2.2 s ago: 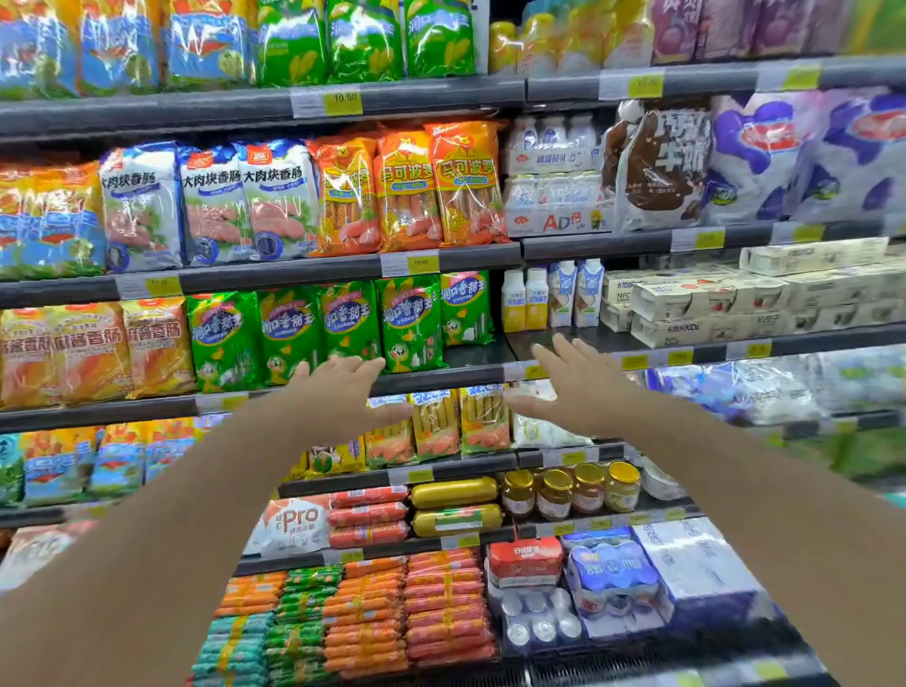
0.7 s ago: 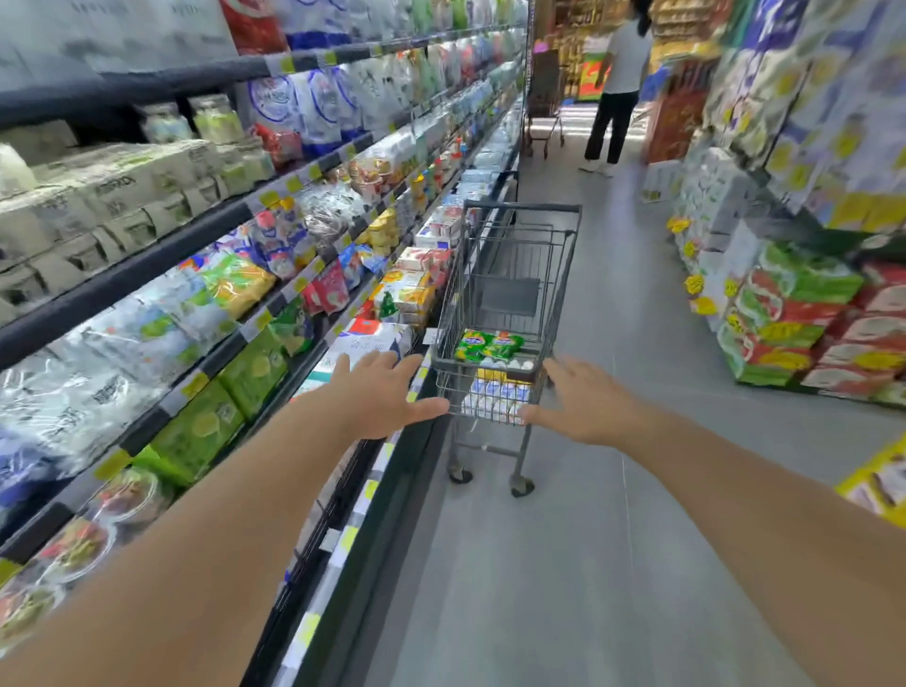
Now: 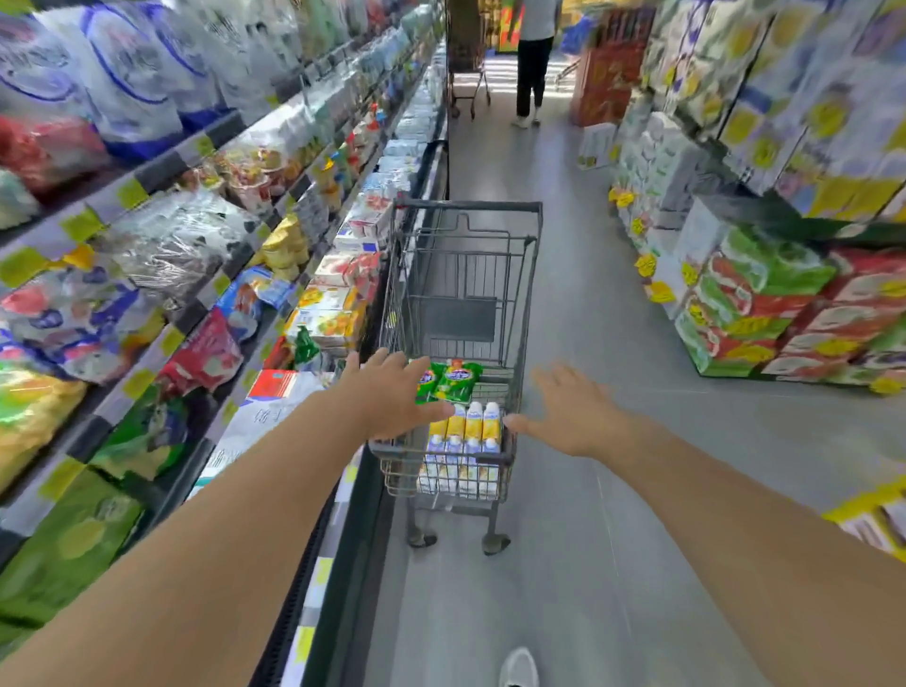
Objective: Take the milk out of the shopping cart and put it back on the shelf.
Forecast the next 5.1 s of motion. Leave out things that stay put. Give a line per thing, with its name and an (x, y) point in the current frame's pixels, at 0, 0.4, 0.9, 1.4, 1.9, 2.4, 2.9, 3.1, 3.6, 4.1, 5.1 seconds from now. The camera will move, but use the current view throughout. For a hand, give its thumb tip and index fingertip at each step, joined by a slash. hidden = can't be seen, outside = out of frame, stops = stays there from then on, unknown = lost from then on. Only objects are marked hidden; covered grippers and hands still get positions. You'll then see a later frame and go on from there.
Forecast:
blue and white milk carton: (432, 466) (432, 466) (432, 466) (432, 466) (428, 465) (424, 406) (330, 286) (232, 308) hidden hidden hidden
blue and white milk carton: (488, 469) (488, 469) (488, 469) (488, 469) (485, 468) (471, 396) (397, 266) (312, 264) outside hidden hidden
left hand: (452, 405)/(428, 353) (456, 342)/(435, 315) (444, 398)/(431, 400) (444, 452)/(423, 455) (441, 459)/(426, 467) (433, 405)/(425, 407) (340, 287)/(330, 289) (245, 307)/(229, 306) unknown
right hand: (505, 416)/(536, 364) (487, 350)/(509, 319) (471, 389)/(482, 397) (482, 454)/(492, 459) (479, 463)/(495, 463) (462, 395)/(480, 388) (382, 269)/(392, 258) (290, 267)/(292, 251) outside unknown

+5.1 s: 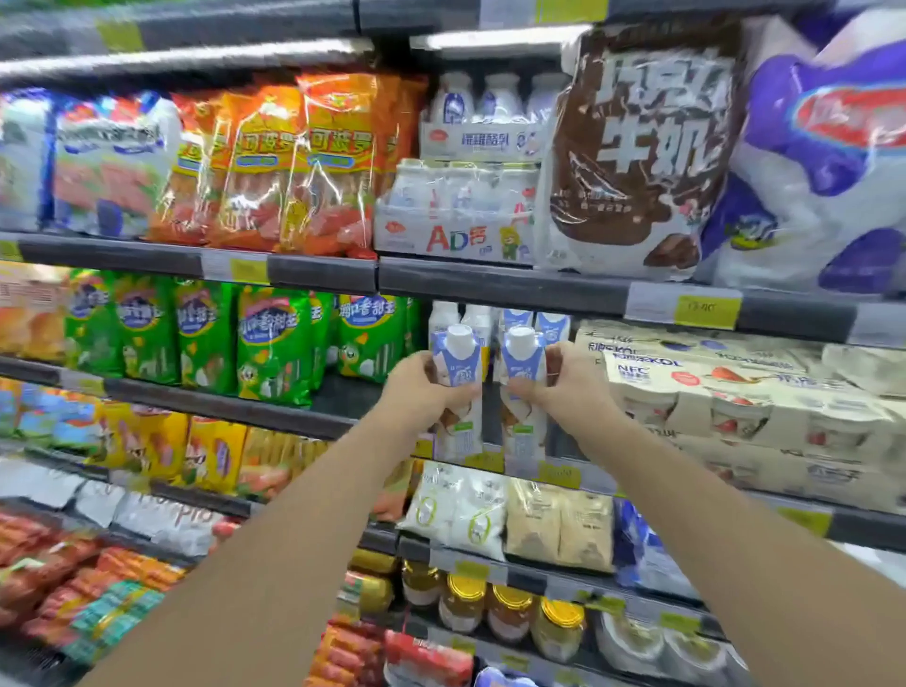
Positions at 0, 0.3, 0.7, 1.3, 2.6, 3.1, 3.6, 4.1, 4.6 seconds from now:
blue and white milk carton: (457, 392) (488, 361) (494, 358) (500, 355) (508, 352) stops
blue and white milk carton: (522, 401) (531, 365) (541, 366) (548, 362) (554, 354) stops
left hand: (477, 392)/(457, 377) (509, 354)/(491, 344) (511, 370)/(494, 350) (509, 383)/(493, 364) (695, 586)/(656, 474) unknown
right hand: (504, 383)/(531, 363) (509, 348)/(543, 336) (533, 359)/(561, 342) (535, 349)/(565, 350) (765, 644)/(834, 575) unknown

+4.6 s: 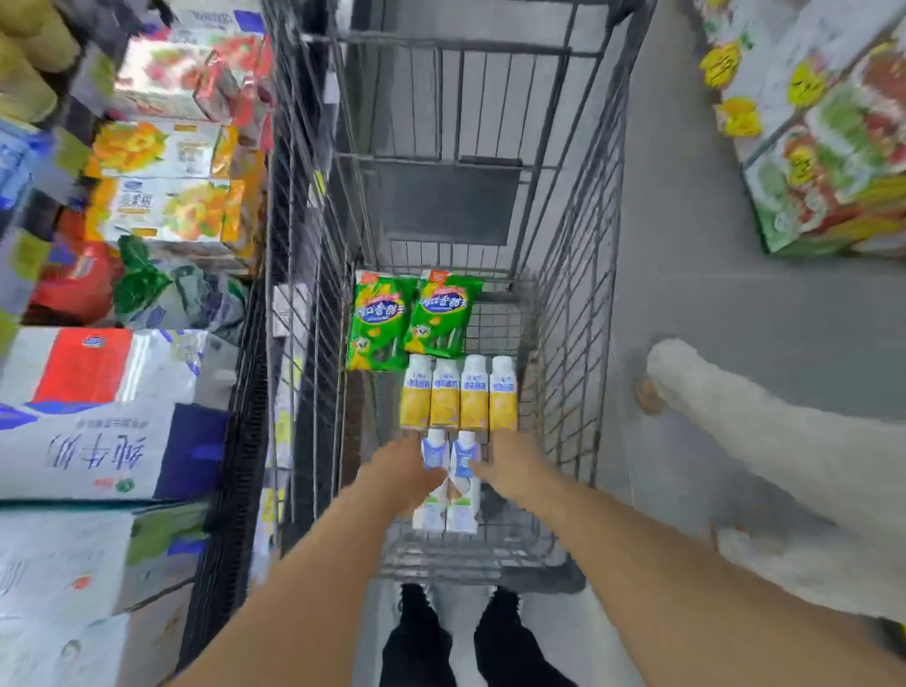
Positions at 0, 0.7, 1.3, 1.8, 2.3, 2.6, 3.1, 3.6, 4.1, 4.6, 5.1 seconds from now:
blue and white milk carton: (432, 482) (436, 484) (411, 442) outside hidden hidden hidden hidden hidden hidden hidden
blue and white milk carton: (463, 483) (467, 486) (476, 436) (122, 146) hidden hidden hidden hidden hidden hidden hidden
left hand: (443, 472)/(418, 452) (440, 476)/(422, 479) (426, 445)/(407, 437) outside unknown
right hand: (470, 464)/(484, 457) (449, 480)/(470, 482) (450, 444)/(483, 411) (11, 195)/(85, 42) unknown

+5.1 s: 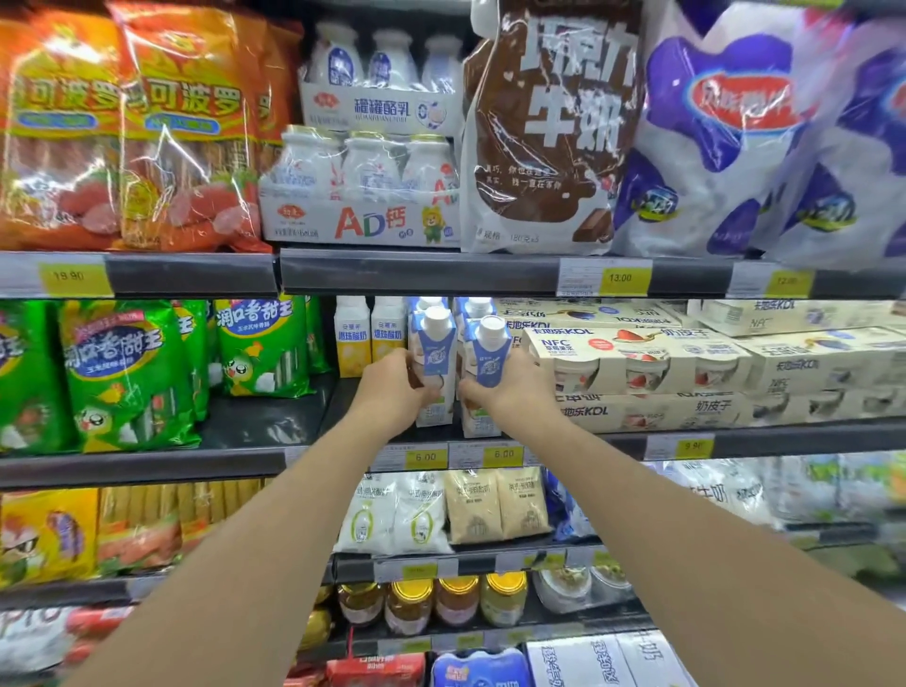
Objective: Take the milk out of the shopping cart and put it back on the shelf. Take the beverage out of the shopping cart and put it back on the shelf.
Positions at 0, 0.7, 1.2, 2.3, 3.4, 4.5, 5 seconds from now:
left hand: (441, 387)/(424, 368) (691, 601)/(673, 579) outside outside outside outside outside
right hand: (459, 379)/(483, 375) (791, 649)/(792, 604) outside outside outside outside outside/(878, 673)

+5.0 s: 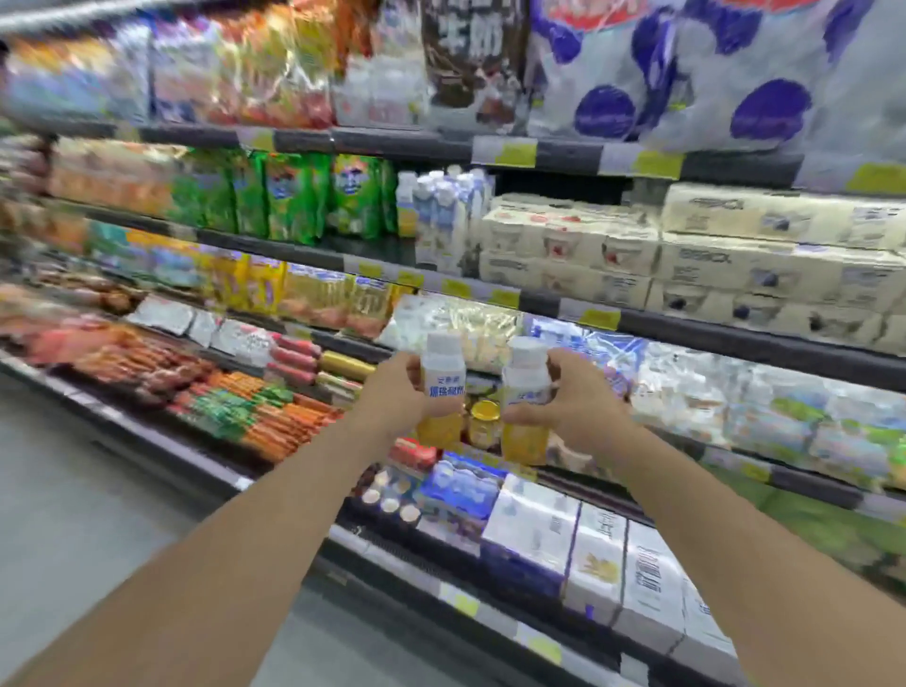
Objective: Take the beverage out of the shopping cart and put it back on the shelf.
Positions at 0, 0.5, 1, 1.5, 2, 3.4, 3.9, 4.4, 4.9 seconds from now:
yellow and white drink bottle: (442, 390) (319, 317) (340, 228) (374, 212) (385, 211) stops
yellow and white drink bottle: (525, 401) (374, 309) (371, 226) (393, 207) (398, 214) (409, 215) stops
left hand: (462, 404)/(441, 374) (333, 322)/(319, 304) (354, 238)/(338, 224) (380, 219)/(369, 210) (386, 223)/(382, 207) (362, 236)/(364, 220) (499, 356)/(520, 311) (884, 669)/outside outside
right hand: (501, 421)/(518, 379) (354, 317)/(369, 292) (357, 235)/(375, 212) (384, 207)/(408, 187) (398, 201)/(403, 185) (352, 223)/(380, 219) (533, 388)/(607, 369) outside unknown

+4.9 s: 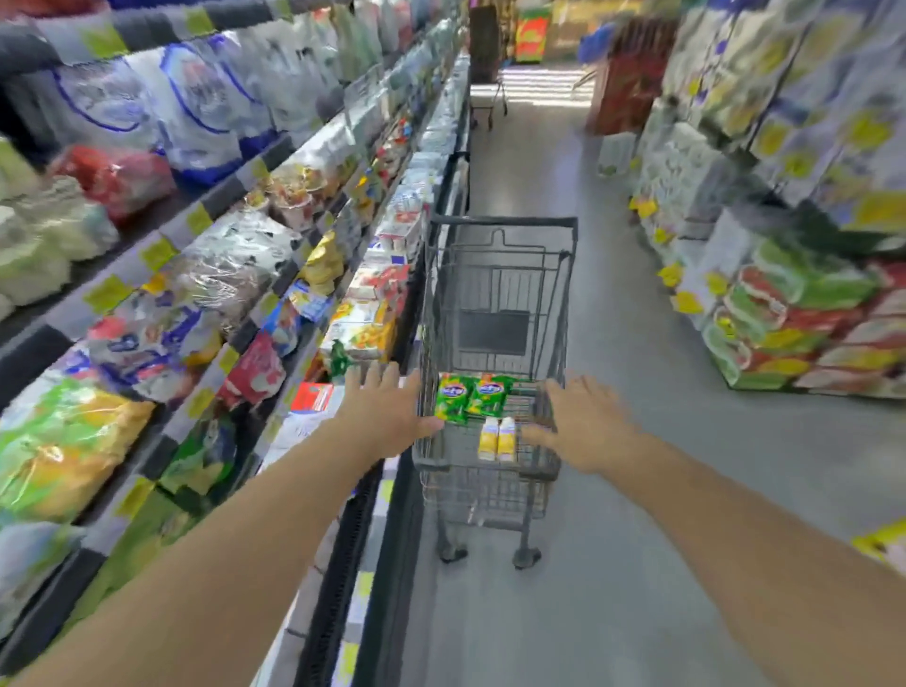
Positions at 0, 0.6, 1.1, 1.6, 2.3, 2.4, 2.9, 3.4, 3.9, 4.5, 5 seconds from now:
yellow and white drink bottle: (488, 438) (488, 438) (488, 438) (492, 441) (471, 359) (461, 336) (268, 337) hidden hidden hidden hidden
yellow and white drink bottle: (507, 439) (507, 439) (507, 439) (508, 439) (500, 350) (491, 320) (337, 302) hidden hidden hidden hidden
left hand: (441, 416)/(416, 362) (512, 365)/(491, 344) (492, 422)/(473, 421) (499, 438)/(484, 443) (485, 359)/(475, 368) (475, 336)/(463, 340) (293, 334)/(268, 330) unknown
right hand: (521, 424)/(551, 378) (538, 362)/(551, 355) (512, 418)/(518, 423) (502, 431)/(513, 437) (488, 347)/(496, 354) (481, 321)/(488, 319) (325, 306)/(317, 291) unknown

